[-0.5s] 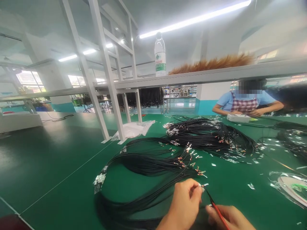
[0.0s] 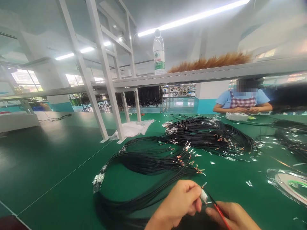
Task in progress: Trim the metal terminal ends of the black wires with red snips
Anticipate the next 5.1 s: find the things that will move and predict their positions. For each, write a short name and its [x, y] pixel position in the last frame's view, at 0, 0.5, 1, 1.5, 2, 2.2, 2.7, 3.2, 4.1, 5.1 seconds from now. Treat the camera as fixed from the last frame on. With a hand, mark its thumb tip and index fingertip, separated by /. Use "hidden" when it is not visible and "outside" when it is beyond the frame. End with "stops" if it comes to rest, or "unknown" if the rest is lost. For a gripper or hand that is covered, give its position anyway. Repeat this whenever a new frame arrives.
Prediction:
red-handled snips: hidden [222, 201] [214, 187] [206, 195] [208, 200] [209, 198] [207, 198] [207, 198] [202, 203] [213, 194]
black wire with metal terminals: [202, 187] [198, 180] [196, 184] [192, 194] [191, 193] [193, 194] [192, 194] [194, 190] [194, 191] [197, 187]
left hand: [202, 189]/[202, 201] [202, 183]/[201, 190] [196, 185]/[197, 179] [195, 192]/[193, 176] [194, 193]/[191, 177] [196, 194]/[193, 178] [193, 198]/[198, 179] [197, 191]/[194, 177] [192, 188]/[192, 177] [199, 184]/[191, 172]

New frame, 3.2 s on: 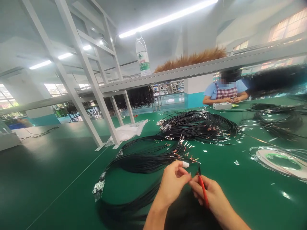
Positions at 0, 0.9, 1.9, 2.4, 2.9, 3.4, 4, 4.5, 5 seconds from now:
red-handled snips: [202, 183] [199, 188] [207, 179] [213, 183] outside outside outside outside outside
black wire with metal terminals: [191, 178] [191, 180] [192, 175] [197, 183] outside outside outside outside outside
left hand: [193, 178]/[189, 167] [189, 178]/[188, 167] [193, 172]/[186, 163] [197, 183]/[193, 171] outside outside outside outside outside
right hand: [186, 181]/[193, 189] [185, 185]/[193, 194] [192, 177]/[191, 186] [199, 177]/[200, 191] outside outside outside outside outside

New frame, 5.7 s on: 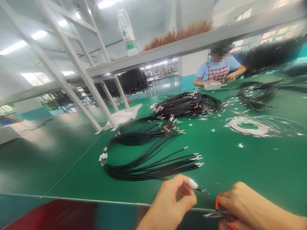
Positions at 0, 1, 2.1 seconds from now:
red-handled snips: [221, 214] [226, 216] [221, 226]
black wire with metal terminals: [198, 189] [202, 210] [201, 220]
left hand: [194, 201]/[198, 191] [205, 207]/[199, 191] [205, 216]/[202, 201]
right hand: [223, 218]/[231, 224] [217, 220]/outside outside

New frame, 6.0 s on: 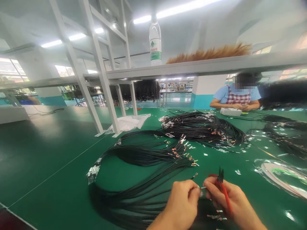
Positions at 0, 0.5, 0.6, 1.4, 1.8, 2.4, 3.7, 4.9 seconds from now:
red-handled snips: [223, 187] [221, 187] [221, 189] [215, 191] [209, 199] [207, 200] [230, 203] outside
black wire with metal terminals: [200, 188] [200, 188] [199, 188] [193, 178] [192, 177] [194, 179] [204, 200] outside
left hand: [198, 188]/[202, 202] [200, 186]/[199, 199] [199, 185]/[196, 199] [192, 178]/[193, 189] [193, 178]/[193, 187] [195, 182]/[195, 192] [204, 206]/[196, 210] outside
right hand: [204, 181]/[209, 195] [203, 181]/[209, 197] [203, 182]/[208, 199] [199, 183]/[206, 203] [193, 194]/[205, 216] [193, 195]/[204, 218] [210, 202]/[207, 207] outside

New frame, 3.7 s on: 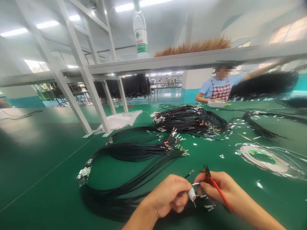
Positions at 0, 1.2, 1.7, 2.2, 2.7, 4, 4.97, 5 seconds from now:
red-handled snips: [214, 183] [211, 210] [209, 187] [207, 194] [204, 188] [198, 194] stops
black wire with metal terminals: [193, 185] [202, 211] [193, 183] [185, 173] [189, 180] [183, 170] [185, 173] [185, 173]
left hand: [193, 189]/[186, 195] [200, 223]/[197, 229] [194, 186]/[198, 193] [189, 174]/[191, 182] [191, 180]/[190, 189] [183, 170]/[186, 175] [185, 174]/[188, 182] [186, 174]/[188, 182]
right hand: [198, 185]/[196, 190] outside [197, 183]/[205, 204] [194, 187]/[198, 205] [195, 184]/[192, 183] [185, 191]/[188, 209] [184, 195]/[193, 213] [184, 195]/[193, 213]

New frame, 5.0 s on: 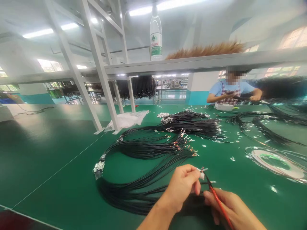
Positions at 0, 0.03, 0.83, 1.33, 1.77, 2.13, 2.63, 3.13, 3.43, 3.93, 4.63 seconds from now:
red-handled snips: [214, 192] [214, 191] [226, 175] [206, 170] [196, 172] [195, 175] [202, 177] [205, 180] [198, 180] [205, 177] [207, 181]
black wire with metal terminals: [201, 171] [200, 170] [198, 167] [191, 166] [187, 168] [185, 169] [187, 175] [191, 180] [193, 172] [189, 171] [193, 176]
left hand: [202, 171]/[204, 180] [202, 172]/[203, 180] [199, 167]/[198, 169] [194, 169]/[192, 165] [188, 168]/[184, 157] [187, 169]/[183, 159] [187, 175]/[186, 165] [191, 183]/[192, 169] [193, 174]/[188, 166] [189, 173]/[187, 165] [190, 174]/[189, 161]
right hand: [201, 191]/[208, 210] [200, 192]/[209, 210] [209, 172]/[209, 179] [192, 166]/[193, 175] [184, 169]/[187, 178] [184, 171]/[186, 179] [186, 175]/[191, 189] [193, 183]/[190, 192] [192, 181]/[196, 186] [192, 171]/[193, 183] [192, 176]/[195, 190]

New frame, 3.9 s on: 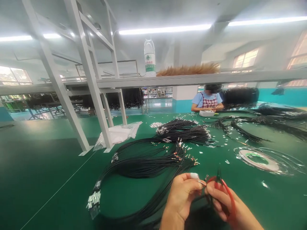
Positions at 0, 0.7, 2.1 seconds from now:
black wire with metal terminals: [203, 184] [209, 189] hidden
left hand: [205, 187]/[199, 177] [206, 187]/[201, 173] [218, 187]/[209, 180]
right hand: [208, 184]/[210, 197] [209, 189]/[213, 205] unknown

